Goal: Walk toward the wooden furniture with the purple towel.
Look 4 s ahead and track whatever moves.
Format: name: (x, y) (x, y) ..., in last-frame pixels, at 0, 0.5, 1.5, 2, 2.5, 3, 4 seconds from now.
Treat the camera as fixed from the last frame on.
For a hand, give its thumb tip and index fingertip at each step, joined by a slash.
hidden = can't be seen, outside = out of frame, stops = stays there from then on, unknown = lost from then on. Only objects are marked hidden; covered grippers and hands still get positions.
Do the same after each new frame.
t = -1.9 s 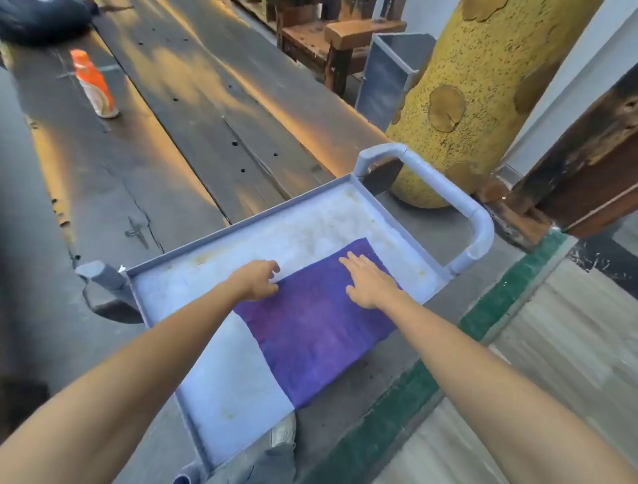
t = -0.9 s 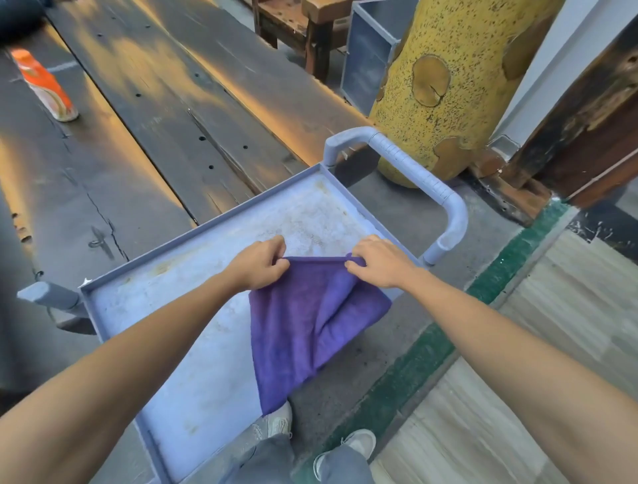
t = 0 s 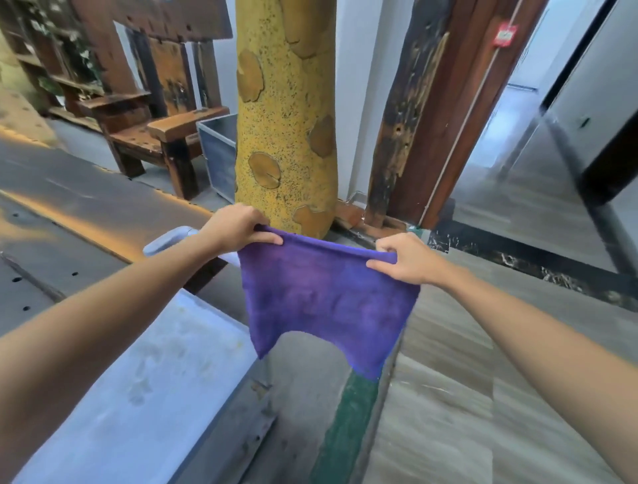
purple towel: (327, 294) (358, 214) (309, 129) (299, 123) (296, 131) (299, 125) (272, 125)
left hand: (283, 241)/(249, 235) (300, 177)/(309, 175) (262, 117)/(258, 124) (275, 113)/(274, 118) (292, 120)/(299, 118) (293, 122)/(302, 115) (249, 120)/(257, 120)
right hand: (369, 262)/(398, 258) (385, 188)/(404, 182) (330, 108)/(330, 112) (313, 111)/(313, 116) (294, 114)/(293, 112) (301, 116)/(293, 109) (288, 124)/(279, 124)

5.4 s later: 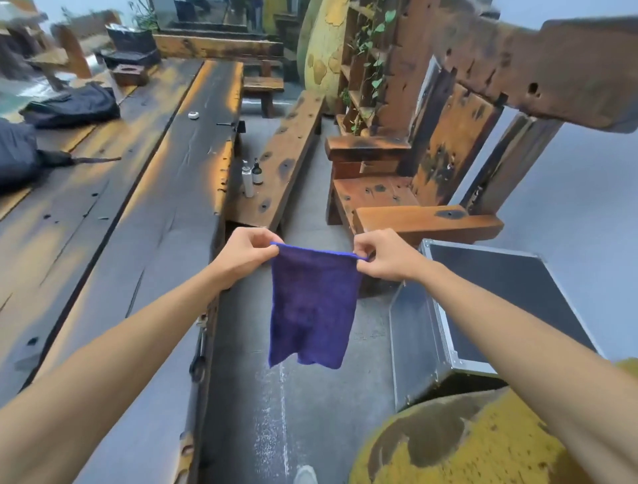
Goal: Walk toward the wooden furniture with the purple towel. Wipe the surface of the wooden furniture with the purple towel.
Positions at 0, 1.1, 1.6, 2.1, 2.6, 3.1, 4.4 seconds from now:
purple towel: (313, 304) (327, 126) (349, 93) (370, 69) (398, 32) outside (446, 15)
left hand: (274, 250)/(282, 251) (308, 109)/(308, 108) (337, 79)/(342, 79) (367, 54)/(369, 57) (402, 15)/(404, 13) outside outside
right hand: (367, 262)/(371, 259) (353, 107)/(355, 104) (374, 80)/(375, 77) (395, 55)/(395, 51) (426, 16)/(423, 11) outside outside

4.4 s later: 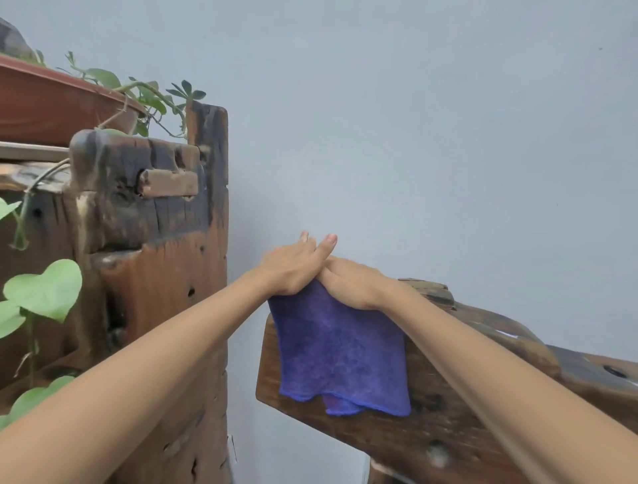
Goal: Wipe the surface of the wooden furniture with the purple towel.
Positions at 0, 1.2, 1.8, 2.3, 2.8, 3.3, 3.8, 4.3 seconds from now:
purple towel: (341, 349) (346, 357) (340, 362) (357, 384) (388, 365) (405, 377) (427, 409) (437, 402)
left hand: (332, 237)/(325, 243) (335, 335)/(342, 285) (339, 332)/(355, 266) (355, 366)/(378, 278) (429, 337)/(420, 301) (460, 357)/(447, 294) (434, 380)/(449, 284) (472, 390)/(461, 290)
right hand: (308, 260)/(293, 247) (335, 330)/(344, 276) (344, 313)/(359, 261) (352, 335)/(393, 280) (398, 289)/(409, 289) (424, 298)/(434, 272) (446, 362)/(461, 295) (452, 358)/(457, 294)

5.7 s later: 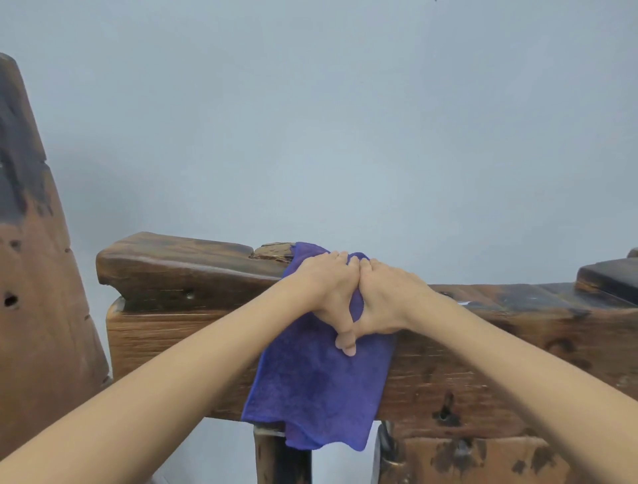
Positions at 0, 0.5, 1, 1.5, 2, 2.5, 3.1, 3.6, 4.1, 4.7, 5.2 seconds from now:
purple towel: (319, 369) (334, 373) (373, 376) (394, 383) (427, 383) (411, 386) (435, 379) (450, 385) (471, 375) (522, 394) (529, 371)
left hand: (354, 352)/(353, 267) (378, 358)/(377, 261) (400, 362)/(388, 285) (429, 366)/(421, 281) (436, 369)/(399, 283) (437, 363)/(401, 298) (481, 353)/(453, 306) (494, 352)/(448, 290) (530, 340)/(475, 299) (570, 366)/(518, 288) (596, 337)/(546, 308)
right hand: (336, 348)/(356, 277) (357, 342)/(379, 272) (401, 365)/(395, 285) (425, 365)/(434, 304) (442, 335)/(464, 280) (427, 299)/(422, 291) (440, 279)/(430, 286) (468, 298)/(458, 288) (477, 287)/(477, 299) (541, 300)/(523, 284) (548, 284)/(536, 294)

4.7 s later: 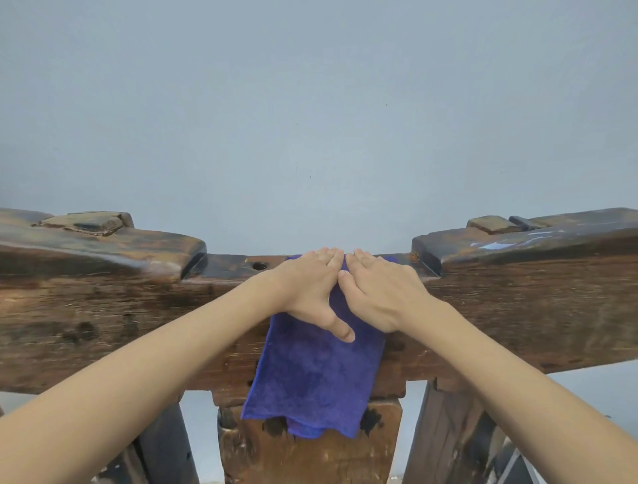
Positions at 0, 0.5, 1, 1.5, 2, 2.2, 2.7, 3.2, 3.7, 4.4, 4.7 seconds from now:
purple towel: (315, 361) (337, 339) (338, 359) (353, 361) (390, 357) (441, 343) (497, 260) (493, 298) (492, 303) (489, 301) (490, 289)
left hand: (356, 333)/(343, 258) (389, 305)/(372, 278) (396, 306)/(384, 258) (364, 297)/(369, 259) (383, 286)/(350, 270) (424, 246)/(399, 237) (442, 164)/(442, 160) (463, 211)/(451, 231) (488, 217)/(460, 234) (520, 209)/(477, 225) (527, 196)/(488, 216)
right hand: (343, 269)/(348, 254) (367, 254)/(371, 265) (383, 278)/(393, 263) (423, 295)/(397, 271) (454, 266)/(447, 271) (513, 224)/(503, 228) (538, 159)/(533, 149) (464, 228)/(450, 223) (475, 237)/(451, 237) (485, 228)/(473, 241) (478, 219)/(461, 219)

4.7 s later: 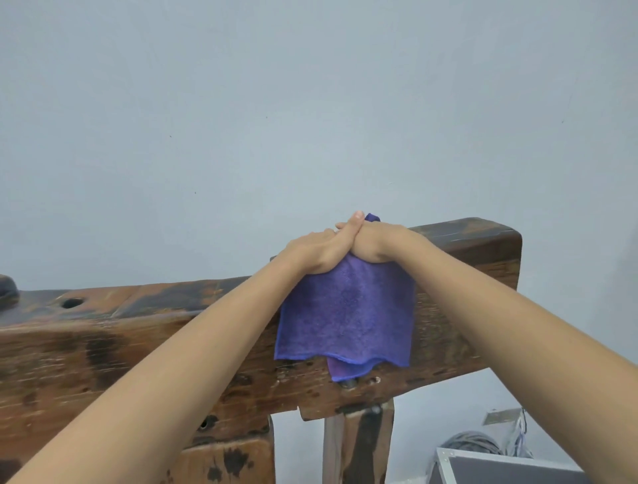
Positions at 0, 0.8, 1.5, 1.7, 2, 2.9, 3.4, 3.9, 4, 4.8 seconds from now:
purple towel: (347, 307) (361, 315) (371, 322) (371, 324) (402, 303) (429, 312) (411, 325) (370, 335) (365, 341) (426, 301)
left hand: (363, 212)/(351, 231) (399, 220)/(383, 219) (429, 238)/(408, 233) (432, 237)/(409, 235) (445, 209)/(440, 213) (508, 222)/(462, 229) (456, 239)/(407, 236) (407, 253)/(371, 235) (411, 263)/(371, 234) (479, 199)/(455, 215)
right hand: (330, 236)/(326, 234) (366, 235)/(359, 230) (396, 243)/(392, 241) (406, 242)/(400, 233) (426, 227)/(412, 230) (466, 232)/(453, 234) (421, 240)/(407, 226) (382, 247)/(373, 240) (382, 249)/(376, 239) (441, 221)/(431, 222)

